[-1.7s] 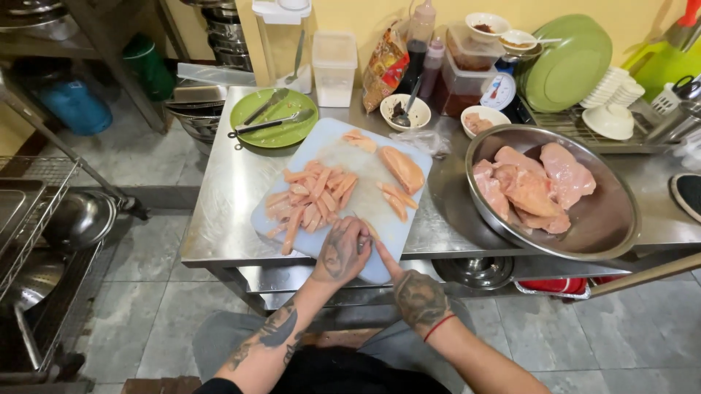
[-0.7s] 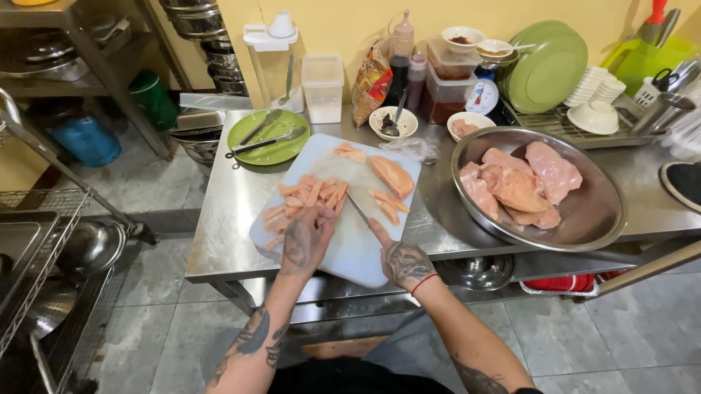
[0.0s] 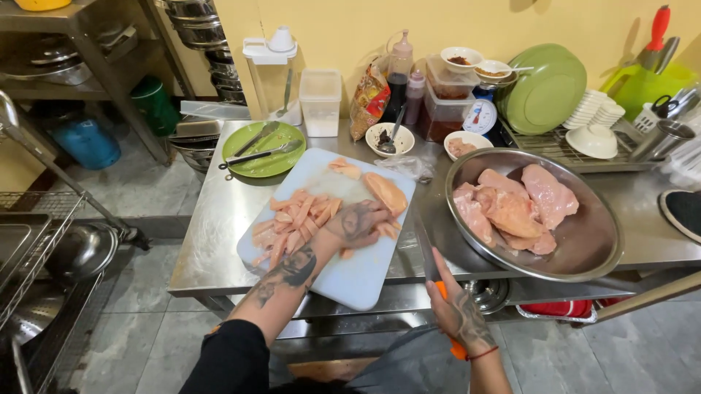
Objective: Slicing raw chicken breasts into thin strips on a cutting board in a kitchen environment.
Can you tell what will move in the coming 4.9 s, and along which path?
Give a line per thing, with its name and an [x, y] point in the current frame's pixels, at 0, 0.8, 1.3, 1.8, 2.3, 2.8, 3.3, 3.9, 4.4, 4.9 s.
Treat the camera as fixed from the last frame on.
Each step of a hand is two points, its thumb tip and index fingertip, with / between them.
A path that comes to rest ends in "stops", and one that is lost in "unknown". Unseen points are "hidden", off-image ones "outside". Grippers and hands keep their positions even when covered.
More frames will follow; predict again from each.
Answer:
orange-handled knife: [430, 263] [429, 279] [379, 244] [386, 252] [413, 266] [401, 265] [378, 276] [410, 276] [403, 270] [401, 263]
thin raw chicken strip: [389, 227] [386, 224] [386, 224] [381, 233] [375, 245] [355, 249] [355, 249] [368, 239] [368, 243] [332, 246]
left hand: [378, 233]/[392, 221] [351, 227]/[350, 225] [306, 196]/[305, 206] [319, 201]/[315, 200] [360, 252]/[373, 241] [344, 210]/[342, 208] [335, 205]/[342, 206] [348, 237]/[365, 233] [374, 243]/[377, 243] [342, 227]/[355, 213]
right hand: [431, 283]/[435, 247] [433, 304]/[436, 269] [397, 279]/[389, 244] [394, 278]/[393, 245] [423, 293]/[422, 259] [411, 300]/[411, 262] [386, 306]/[386, 272] [415, 299]/[419, 266] [407, 290]/[409, 260] [410, 288]/[411, 256]

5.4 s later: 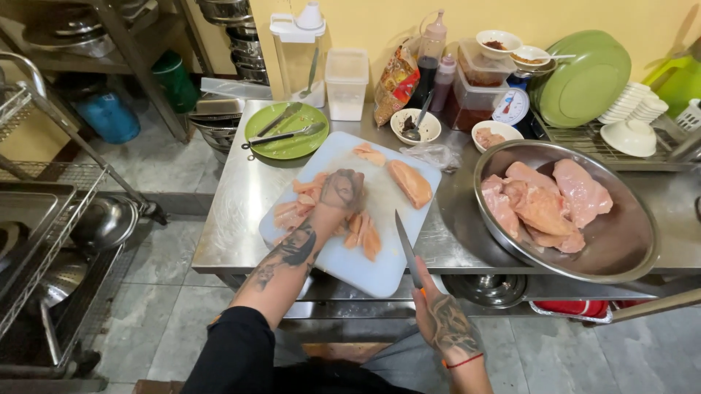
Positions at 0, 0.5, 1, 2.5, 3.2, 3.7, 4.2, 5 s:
orange-handled knife: [411, 260] [381, 253] [404, 250] [420, 260] [464, 286] [428, 277] [398, 239] [383, 238]
thick piece of raw chicken breast: [410, 183] [410, 183] [410, 183] [416, 187] [401, 215] [380, 233] [376, 229] [376, 229]
left hand: [358, 193]/[355, 189] [354, 215]/[356, 211] [358, 221]/[361, 217] [384, 190]/[409, 175] [394, 220]/[416, 202] [381, 263]/[378, 221] [364, 190]/[372, 182] [423, 186]/[429, 190]
right hand: [417, 289]/[421, 255] [389, 284]/[391, 250] [412, 277]/[412, 243] [423, 286]/[429, 255] [465, 312]/[473, 284] [433, 304]/[436, 273] [406, 278]/[409, 240] [387, 280]/[392, 244]

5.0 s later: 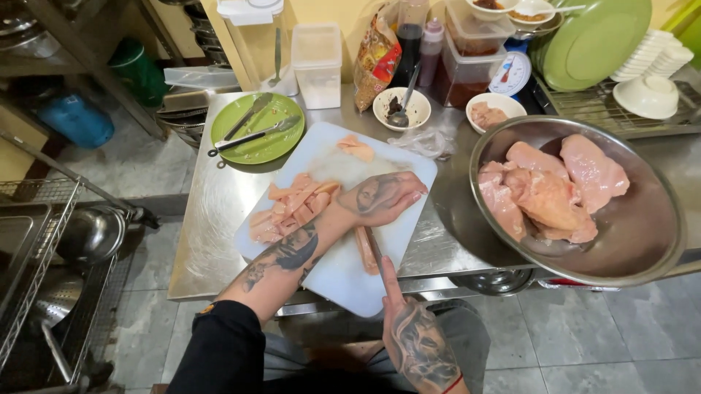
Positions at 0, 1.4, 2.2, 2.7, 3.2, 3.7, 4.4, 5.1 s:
orange-handled knife: [377, 254] [371, 242] [370, 242] [369, 232] [366, 220] [376, 268] [379, 285] [378, 277]
thick piece of raw chicken breast: [367, 243] [362, 239] [363, 240] [364, 236] [362, 238] [364, 258] stops
left hand: [418, 194]/[425, 194] [363, 252]/[363, 234] [361, 246]/[364, 231] [362, 242]/[363, 229] [361, 245]/[364, 231] [397, 199]/[403, 183] [417, 196]/[423, 187] [413, 196]/[417, 186]
right hand: [385, 300]/[387, 261] [386, 308]/[393, 307] [387, 302]/[392, 308] [392, 291]/[376, 259] [371, 279]/[375, 244] [372, 297]/[381, 284] [379, 390]/outside [374, 387]/outside

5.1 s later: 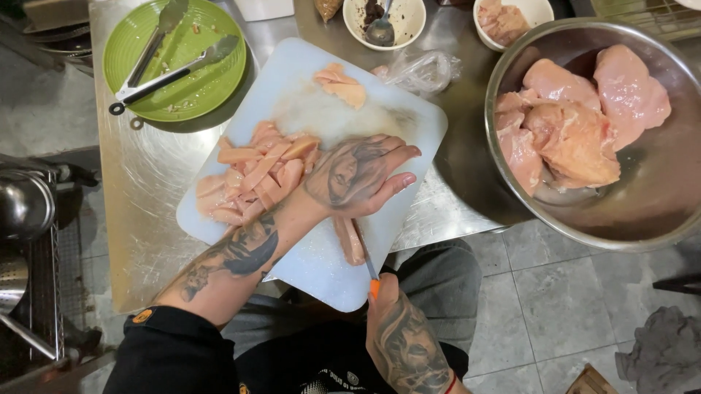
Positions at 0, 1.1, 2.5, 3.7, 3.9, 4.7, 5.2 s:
orange-handled knife: [367, 258] [366, 267] [358, 268] [356, 275] [358, 271] [351, 259] [350, 254]
thick piece of raw chicken breast: [348, 235] [352, 258] [348, 260] [343, 267] [344, 261] [338, 240] [338, 240]
left hand: [413, 176]/[415, 153] [382, 228]/[405, 196] [388, 226]/[407, 193] [390, 240]/[411, 202] [395, 233]/[419, 200] [403, 187]/[423, 160] [399, 184]/[416, 159]
right hand: [376, 390]/outside [359, 299]/[380, 296] [351, 296]/[372, 305] [368, 312]/[376, 339] [366, 320]/[377, 336] [359, 322]/[375, 345] [355, 314]/[374, 338]

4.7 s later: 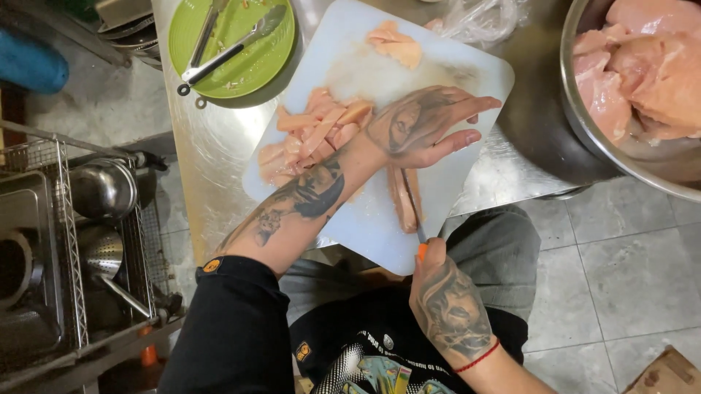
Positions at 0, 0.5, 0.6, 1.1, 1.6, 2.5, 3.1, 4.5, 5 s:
orange-handled knife: [416, 217] [415, 211] [415, 211] [421, 213] [426, 222] [426, 192] [425, 189] [460, 140] [476, 163]
thick piece of raw chicken breast: [404, 195] [404, 195] [404, 195] [404, 195] [404, 195] [418, 196] [416, 182] [459, 141] [442, 116]
left hand: [477, 134]/[498, 104] [472, 131]/[490, 105] [473, 131]/[490, 105] [464, 127]/[477, 117] [464, 127]/[472, 117] [406, 208]/[429, 187] [413, 218]/[417, 202] [362, 52]/[363, 55] [433, 151]/[397, 114]
right hand: [428, 277]/[445, 300] [424, 269]/[444, 293] [426, 271]/[444, 298] [442, 284]/[437, 282] [443, 279]/[434, 258] [436, 225]/[444, 221] [441, 240]/[456, 227] [482, 186]/[492, 170] [501, 211]/[509, 203]

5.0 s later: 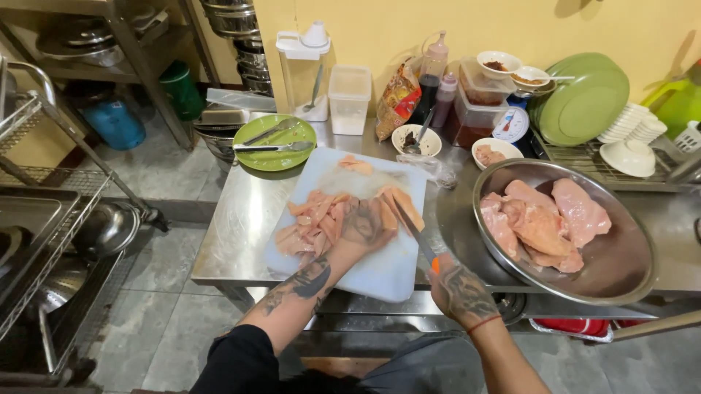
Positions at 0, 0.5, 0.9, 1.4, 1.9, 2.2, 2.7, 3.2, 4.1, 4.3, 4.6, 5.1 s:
orange-handled knife: [417, 235] [393, 206] [410, 243] [409, 230] [417, 255] [411, 259] [403, 263] [402, 257] [405, 264] [398, 243] [433, 265] [461, 292]
flat slice of raw chicken: hidden hidden [380, 208] [358, 217] [376, 253] [388, 249] [390, 257] [393, 249] [388, 252] [388, 255] [384, 255] [380, 256]
left hand: [394, 232]/[376, 204] [394, 227]/[379, 206] [396, 216]/[384, 206] [363, 211]/[355, 227] [363, 290]/[370, 264] [383, 273]/[385, 256] [383, 255]/[389, 243] [381, 254]/[391, 241] [379, 252]/[384, 243] [379, 253]/[382, 245] [389, 245]/[395, 241] [404, 236]/[413, 223]
right hand: [430, 271]/[436, 270] [380, 213]/[391, 211] [412, 270]/[427, 270] [414, 257]/[428, 260] [420, 290]/[432, 288] [415, 298]/[422, 264] [411, 306]/[410, 269] [411, 309]/[412, 269] [418, 309]/[417, 269] [410, 284]/[408, 248] [434, 301]/[443, 260] [461, 331]/[475, 287]

